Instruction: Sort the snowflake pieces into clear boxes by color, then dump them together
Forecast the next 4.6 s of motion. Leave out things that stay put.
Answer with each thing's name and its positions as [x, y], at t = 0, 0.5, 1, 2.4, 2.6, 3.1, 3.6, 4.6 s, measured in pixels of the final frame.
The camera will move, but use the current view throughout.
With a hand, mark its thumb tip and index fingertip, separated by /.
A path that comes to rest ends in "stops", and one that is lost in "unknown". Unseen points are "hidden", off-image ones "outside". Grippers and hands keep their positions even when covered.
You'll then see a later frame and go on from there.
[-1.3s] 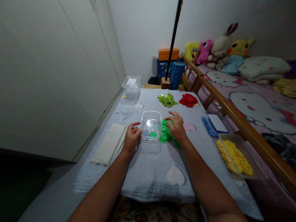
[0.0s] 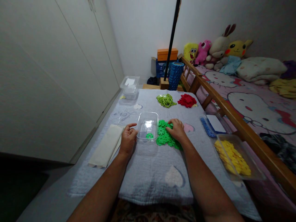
green snowflake piece: hidden [159, 124] [150, 135] [148, 134] [148, 134] [148, 134] [148, 134] hidden
green snowflake piece: hidden hidden hidden hidden [160, 126] [163, 119] [150, 133] [149, 132]
right hand: [167, 128]/[167, 124] [164, 122]/[163, 124] [151, 132]/[150, 134] [162, 127]/[159, 121] [161, 126]/[158, 124] [166, 120]/[163, 119] [151, 131]/[149, 133] [160, 131]/[159, 128]

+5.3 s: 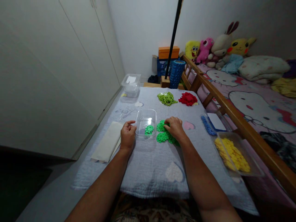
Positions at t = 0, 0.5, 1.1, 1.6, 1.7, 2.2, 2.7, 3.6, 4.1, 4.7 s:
green snowflake piece: [163, 124] [157, 121] [150, 129] [150, 129] [150, 129] [150, 129] [150, 129] hidden hidden hidden
green snowflake piece: hidden hidden hidden hidden hidden hidden [163, 127] [147, 131] [143, 132] [143, 132]
right hand: [165, 126]/[164, 125] [160, 120]/[160, 121] [152, 125]/[150, 125] [162, 124]/[162, 121] [162, 125]/[163, 121] [161, 127]/[161, 124] [161, 130]/[162, 125] [148, 127]/[147, 128] [161, 118]/[158, 118] [163, 125]/[162, 123]

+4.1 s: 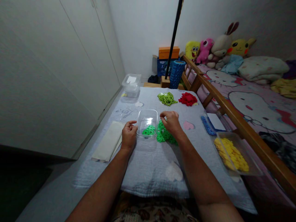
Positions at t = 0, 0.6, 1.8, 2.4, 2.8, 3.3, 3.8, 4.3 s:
green snowflake piece: hidden [162, 124] [152, 128] [151, 129] [151, 129] [151, 129] hidden hidden
green snowflake piece: hidden hidden hidden hidden [161, 123] [160, 117] [150, 129] [151, 129]
right hand: [162, 118]/[158, 118] [163, 125]/[162, 123] [153, 121]/[150, 121] [161, 126]/[160, 121] [162, 124]/[161, 124] [164, 116]/[162, 117] [153, 127]/[151, 128] [163, 123]/[161, 121]

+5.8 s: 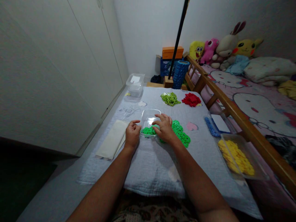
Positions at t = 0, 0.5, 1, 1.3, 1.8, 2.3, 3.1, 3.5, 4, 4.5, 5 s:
green snowflake piece: hidden hidden [164, 129] [165, 120] [152, 128] [152, 128] hidden hidden hidden hidden hidden
green snowflake piece: hidden hidden hidden hidden hidden hidden [166, 131] [167, 123] [155, 127] stops
right hand: [154, 127]/[151, 126] [164, 130]/[163, 127] [163, 130]/[163, 129] [167, 121]/[167, 122] [155, 126]/[154, 127] [158, 125]/[155, 122] [164, 135]/[164, 133] [169, 123]/[171, 124] [157, 122]/[155, 124] [160, 123]/[157, 123] [168, 136]/[166, 132]

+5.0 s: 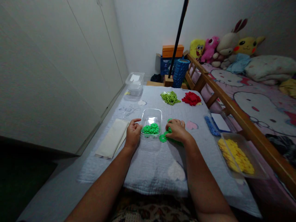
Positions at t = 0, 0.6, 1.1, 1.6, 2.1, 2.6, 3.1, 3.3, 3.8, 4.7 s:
green snowflake piece: [168, 130] [168, 121] [154, 125] [153, 126] hidden hidden hidden hidden hidden hidden
green snowflake piece: hidden hidden hidden hidden hidden [169, 128] [168, 123] [161, 120] [151, 124] [151, 124]
right hand: [167, 135]/[166, 131] [170, 120]/[171, 121] [156, 122]/[155, 124] [157, 123]/[155, 124] [169, 133]/[167, 130] [167, 131]/[166, 130] [170, 121]/[169, 122] [164, 120]/[163, 121] [154, 124]/[152, 127] [163, 138]/[162, 134]

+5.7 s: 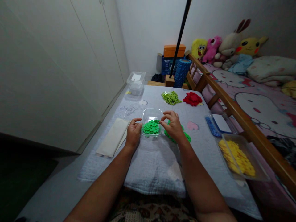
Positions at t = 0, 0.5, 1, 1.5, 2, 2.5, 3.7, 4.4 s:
green snowflake piece: hidden hidden hidden [176, 121] [174, 120] [171, 115] [158, 124] [157, 124]
left hand: [143, 123]/[142, 121] [143, 124]/[142, 121] [144, 124]/[142, 121] [143, 124]/[142, 122] [146, 125]/[144, 120] [147, 119]/[146, 116] [149, 118]/[147, 115] [146, 118]/[145, 114]
right hand: [160, 121]/[160, 122] [157, 122]/[156, 124] [175, 121]/[175, 119] [174, 123]/[173, 120] [176, 119]/[177, 121] [174, 115]/[175, 116] [160, 122]/[159, 123] [172, 124]/[172, 122]

